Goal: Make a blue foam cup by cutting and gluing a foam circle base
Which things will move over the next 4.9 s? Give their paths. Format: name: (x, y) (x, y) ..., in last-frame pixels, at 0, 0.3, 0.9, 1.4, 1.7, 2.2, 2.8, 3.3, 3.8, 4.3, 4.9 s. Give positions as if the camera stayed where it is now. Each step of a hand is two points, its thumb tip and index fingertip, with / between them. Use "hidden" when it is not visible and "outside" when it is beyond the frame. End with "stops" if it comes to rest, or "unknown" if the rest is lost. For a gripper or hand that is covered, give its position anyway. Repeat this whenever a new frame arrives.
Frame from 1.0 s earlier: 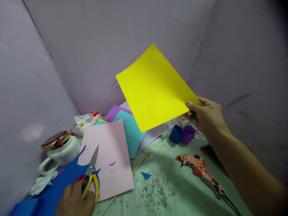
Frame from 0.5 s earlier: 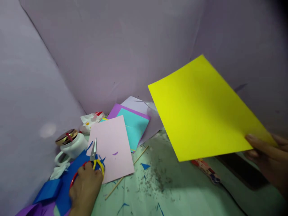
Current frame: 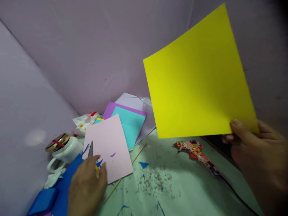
large yellow foam sheet: (198, 84) (181, 83) (171, 91) (125, 109) (113, 122) stops
light blue foam strip: (130, 136) (131, 133) (122, 129) (129, 132) (135, 134) (168, 171) (163, 157) (163, 158) (163, 162) (163, 159) (163, 158)
left hand: (104, 163)/(102, 158) (135, 145)/(130, 143) (120, 135)/(121, 136) unknown
right hand: (225, 123)/(230, 119) (211, 114)/(213, 110) (197, 112)/(197, 110) (144, 112)/(142, 109) (145, 121)/(145, 108) outside/(187, 200) (191, 190)/(183, 183) (183, 193)/(176, 178) (184, 197)/(178, 185) (183, 189)/(178, 183) (183, 184)/(177, 181)

